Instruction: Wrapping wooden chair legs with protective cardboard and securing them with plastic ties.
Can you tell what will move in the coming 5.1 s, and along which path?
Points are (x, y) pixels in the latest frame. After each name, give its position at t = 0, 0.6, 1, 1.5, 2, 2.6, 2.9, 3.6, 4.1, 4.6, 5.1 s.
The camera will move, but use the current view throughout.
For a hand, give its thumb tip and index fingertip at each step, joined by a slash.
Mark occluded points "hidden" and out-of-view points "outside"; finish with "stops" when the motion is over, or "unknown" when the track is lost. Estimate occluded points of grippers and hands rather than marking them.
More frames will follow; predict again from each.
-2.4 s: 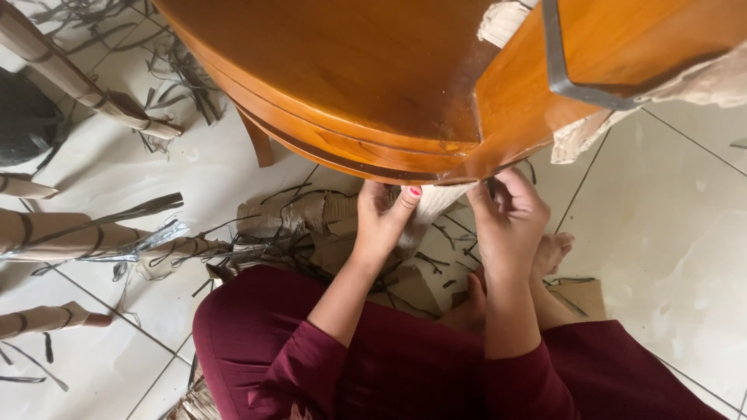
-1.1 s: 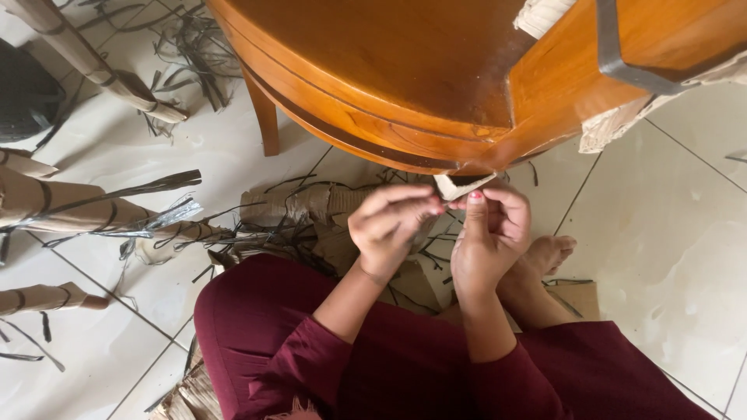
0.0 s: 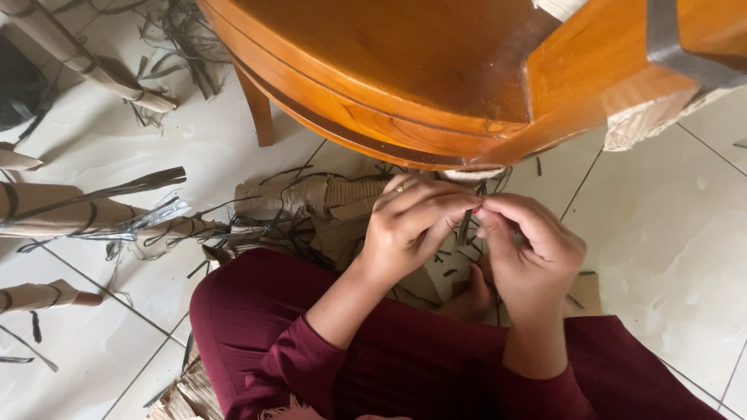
dark plastic tie: (469, 218) (479, 214) (457, 205) (462, 187) (453, 184) (459, 187) (462, 191) (456, 210) (448, 181) (443, 178) (448, 186)
left hand: (468, 205)/(479, 203) (459, 217)/(468, 218) (434, 191)/(440, 189) (410, 171)/(414, 173) (432, 186)/(424, 173) (432, 181)/(433, 189) (429, 192)/(431, 192) (443, 205)/(449, 196) (440, 192)/(437, 180) (442, 199)/(420, 210) (439, 193)/(414, 186)
right hand: (481, 202)/(484, 202) (467, 217)/(483, 187) (460, 208)/(468, 205) (497, 196)/(489, 204) (516, 190)/(506, 196) (495, 195)/(493, 203) (493, 199)/(495, 200) (440, 200)/(444, 193) (452, 184)/(444, 191) (460, 180)/(447, 184) (460, 192)/(451, 198)

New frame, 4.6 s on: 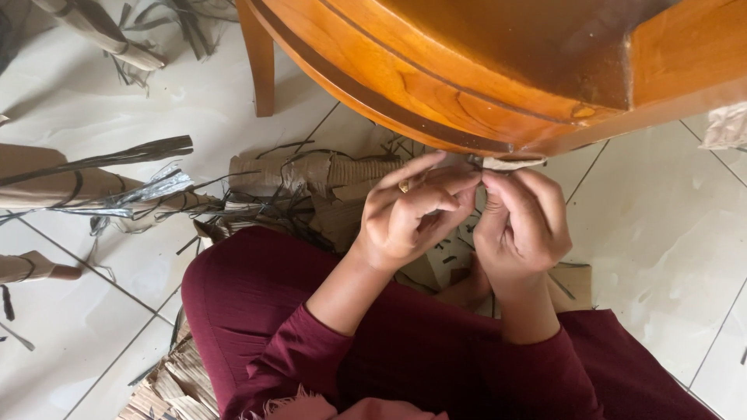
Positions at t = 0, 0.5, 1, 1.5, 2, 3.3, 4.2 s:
dark plastic tie: (476, 163) (479, 172) (479, 174) (482, 178) (483, 169) stops
dark plastic tie: hidden hidden hidden hidden hidden (400, 229) (533, 170)
left hand: (481, 187)/(459, 198) (475, 180)/(452, 171) (474, 183)/(450, 187) (453, 174)/(423, 191) (439, 172)/(416, 131) (393, 217)/(398, 229) (387, 177)/(393, 165)
right hand: (498, 168)/(483, 171) (493, 179)/(485, 186) (490, 182)/(483, 184) (497, 190)/(527, 193) (517, 193)/(536, 186) (412, 233)/(410, 228) (551, 185)/(543, 179)

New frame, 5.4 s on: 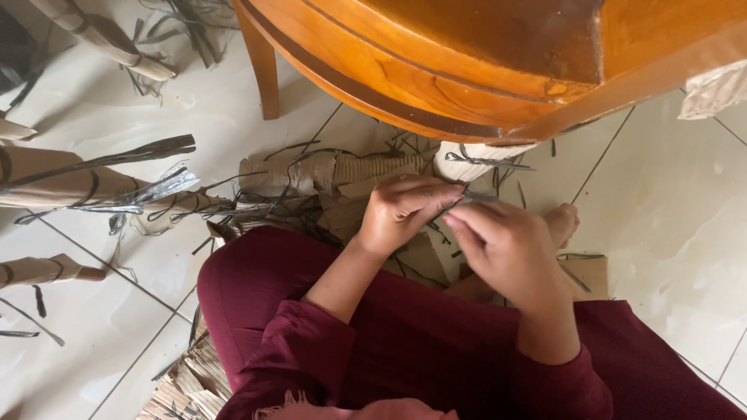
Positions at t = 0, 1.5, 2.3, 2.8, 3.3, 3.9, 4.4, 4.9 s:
dark plastic tie: (458, 201) (441, 194) (451, 178) (448, 177) (448, 182) (449, 189) (432, 192) (440, 183)
left hand: (457, 193)/(465, 190) (439, 196)/(442, 189) (393, 139)/(407, 148) (435, 186)/(423, 175) (437, 179)/(435, 178) (441, 187)/(444, 187) (433, 187)/(438, 189) (439, 194)/(431, 171)
right hand: (454, 213)/(450, 218) (447, 196)/(444, 195) (477, 180)/(483, 180) (482, 168)/(492, 173) (475, 181)/(481, 177) (441, 206)/(446, 212) (430, 192)/(434, 189) (444, 185)/(444, 184)

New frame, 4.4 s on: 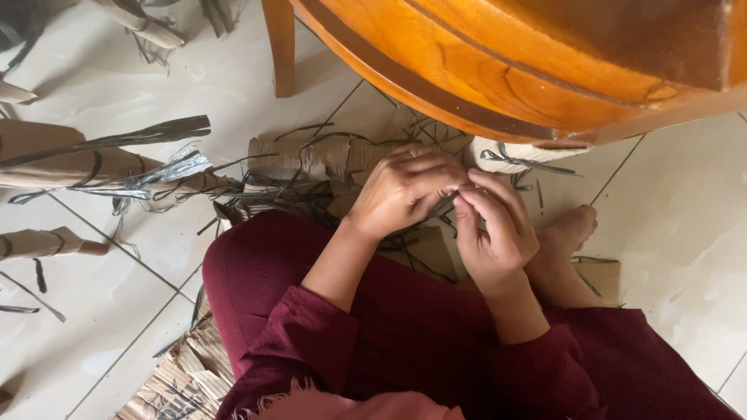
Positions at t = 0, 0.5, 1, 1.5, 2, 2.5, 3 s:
dark plastic tie: (460, 191) (469, 181) (466, 170) (469, 171) (461, 178) stops
left hand: (461, 186)/(465, 188) (466, 194)/(460, 169) (461, 187)/(450, 152) (464, 183)/(454, 155) (460, 186)/(449, 184) (458, 191)/(439, 156) (455, 189)/(433, 151)
right hand: (458, 192)/(462, 188) (472, 184)/(473, 183) (477, 177)/(475, 178) (476, 177)/(473, 179) (472, 181)/(463, 185) (476, 182)/(471, 186) (465, 181)/(462, 183)

